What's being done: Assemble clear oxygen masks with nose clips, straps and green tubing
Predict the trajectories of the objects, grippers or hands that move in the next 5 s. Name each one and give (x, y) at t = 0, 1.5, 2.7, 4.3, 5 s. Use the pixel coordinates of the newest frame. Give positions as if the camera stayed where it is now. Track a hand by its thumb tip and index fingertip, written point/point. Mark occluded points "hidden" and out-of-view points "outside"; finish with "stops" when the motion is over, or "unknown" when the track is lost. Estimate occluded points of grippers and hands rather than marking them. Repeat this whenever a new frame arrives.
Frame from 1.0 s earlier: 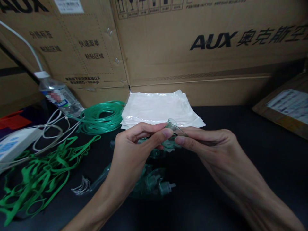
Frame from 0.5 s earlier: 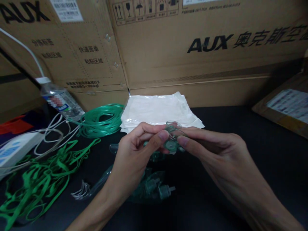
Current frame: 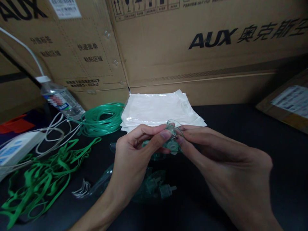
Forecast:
clear oxygen mask: (172, 139) (171, 135) (188, 169) (203, 139) (226, 155)
metal nose clip: (174, 130) (172, 133) (187, 157) hidden hidden
left hand: (170, 132)/(168, 134) (174, 136)/(171, 123) (199, 172)/(184, 171) (138, 182)/(142, 159) (9, 150)/(22, 153)
right hand: (176, 141)/(176, 136) (179, 140)/(176, 132) (192, 151)/(185, 156) (218, 142)/(203, 138) unknown

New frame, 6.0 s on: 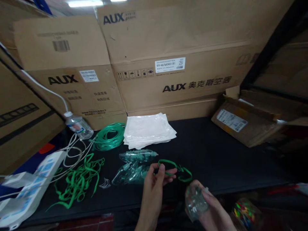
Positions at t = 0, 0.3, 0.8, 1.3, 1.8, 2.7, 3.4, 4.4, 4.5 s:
clear oxygen mask: (196, 201) (191, 205) (190, 201) (197, 190) (193, 180) (189, 174) (188, 185) (188, 193) (188, 194)
green elastic strap: (177, 169) (175, 172) (175, 172) (177, 170) (175, 166) (176, 163) (176, 165) (173, 166) (171, 167)
metal nose clip: (194, 210) hidden hidden hidden hidden (184, 179) (182, 189) (178, 192) (178, 192)
left hand: (165, 163)/(165, 170) (162, 166)/(162, 173) (165, 174)/(167, 180) (165, 177)/(168, 170) (171, 166)/(171, 165) (173, 170)/(172, 167) (181, 180)/(184, 184) (174, 184)/(178, 187) (172, 187)/(175, 189)
right hand: (204, 189)/(194, 189) (193, 191)/(188, 194) (193, 185)/(180, 175) (192, 184)/(182, 172) (192, 171)/(187, 166) (198, 178)/(196, 166) (200, 188)/(194, 177) (186, 192)/(184, 190) (187, 198)/(184, 193)

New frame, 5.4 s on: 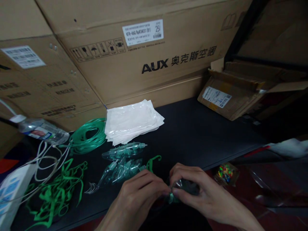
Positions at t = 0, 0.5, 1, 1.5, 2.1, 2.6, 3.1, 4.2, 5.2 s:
clear oxygen mask: (181, 188) (176, 177) (167, 173) (163, 174) (158, 172) (172, 169) (183, 167) (175, 156) (165, 159)
green elastic strap: (152, 163) (162, 177) (159, 191) (160, 186) (160, 180) (164, 178) (172, 184) (166, 165) (153, 158)
metal nose clip: hidden hidden hidden hidden hidden hidden (175, 167) (166, 154) (160, 152)
left hand: (162, 192)/(170, 197) (166, 188)/(167, 183) (162, 187)/(167, 179) (160, 186)/(171, 173) (159, 183)/(163, 178) (168, 183)/(174, 172) (153, 159)/(157, 156) (152, 143)/(152, 140) (155, 157)/(158, 157)
right hand: (172, 191)/(175, 197) (173, 179)/(173, 175) (173, 182)/(165, 179) (173, 184)/(166, 186) (174, 176)/(172, 184) (174, 175)/(171, 166) (180, 163)/(179, 159) (174, 151)/(172, 150) (164, 156)/(156, 151)

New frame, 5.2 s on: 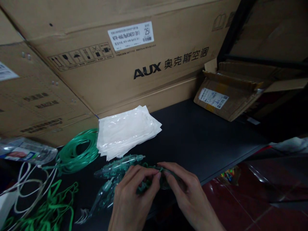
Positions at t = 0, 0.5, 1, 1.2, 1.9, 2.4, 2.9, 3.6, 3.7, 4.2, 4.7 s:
clear oxygen mask: (166, 176) (167, 175) (167, 179) (167, 180) (163, 189) (162, 186) (161, 183) (160, 193) (158, 193) (160, 188) (162, 187)
green elastic strap: (153, 176) (155, 185) (153, 182) (153, 181) (161, 194) (158, 194) (151, 178) (161, 200) (162, 201) (166, 196) (166, 198)
metal nose clip: (160, 168) (157, 167) (157, 172) (157, 173) (156, 176) (156, 178) hidden hidden hidden hidden hidden
left hand: (155, 175)/(159, 176) (149, 181)/(157, 188) (149, 190)/(157, 198) (148, 193)/(155, 202) (154, 190)/(162, 196) (151, 191)/(158, 200) (162, 192)/(163, 194) (166, 202)/(167, 192) (163, 203)/(166, 194) (161, 202)/(165, 195) (162, 201)/(168, 195)
right hand: (165, 173)/(156, 166) (173, 181)/(155, 173) (170, 193)/(155, 181) (169, 195)/(155, 184) (169, 190)/(161, 188) (168, 199)/(158, 190) (168, 188)/(167, 194) (175, 194)/(169, 196) (175, 197)/(169, 199) (178, 199)/(169, 197) (174, 202)/(173, 202)

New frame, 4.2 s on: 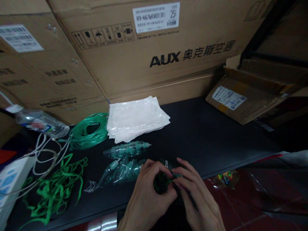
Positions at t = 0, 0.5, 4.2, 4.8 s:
clear oxygen mask: (165, 173) (167, 172) hidden (217, 147)
green elastic strap: (170, 180) (170, 182) hidden (210, 155)
coiled green tubing: hidden hidden (168, 120) (183, 152)
left hand: (164, 185)/(169, 180) (166, 184)/(172, 180) (146, 95)/(152, 107) (169, 155)/(170, 143)
right hand: (181, 185)/(173, 181) (177, 187)/(176, 187) unknown

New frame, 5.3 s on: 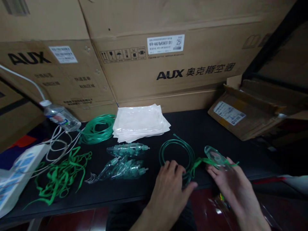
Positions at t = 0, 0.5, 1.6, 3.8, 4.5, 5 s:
clear oxygen mask: (218, 158) hidden (192, 171) hidden (185, 165) (182, 165)
green elastic strap: (202, 164) hidden (183, 163) hidden (200, 188) (198, 188)
coiled green tubing: (177, 157) (176, 157) (171, 154) (176, 177) (180, 185) (180, 186)
left hand: (191, 181)/(186, 172) (176, 180)/(177, 176) (171, 162)/(174, 160) (175, 170)/(177, 167) (170, 165)/(175, 167) (170, 165)/(174, 166)

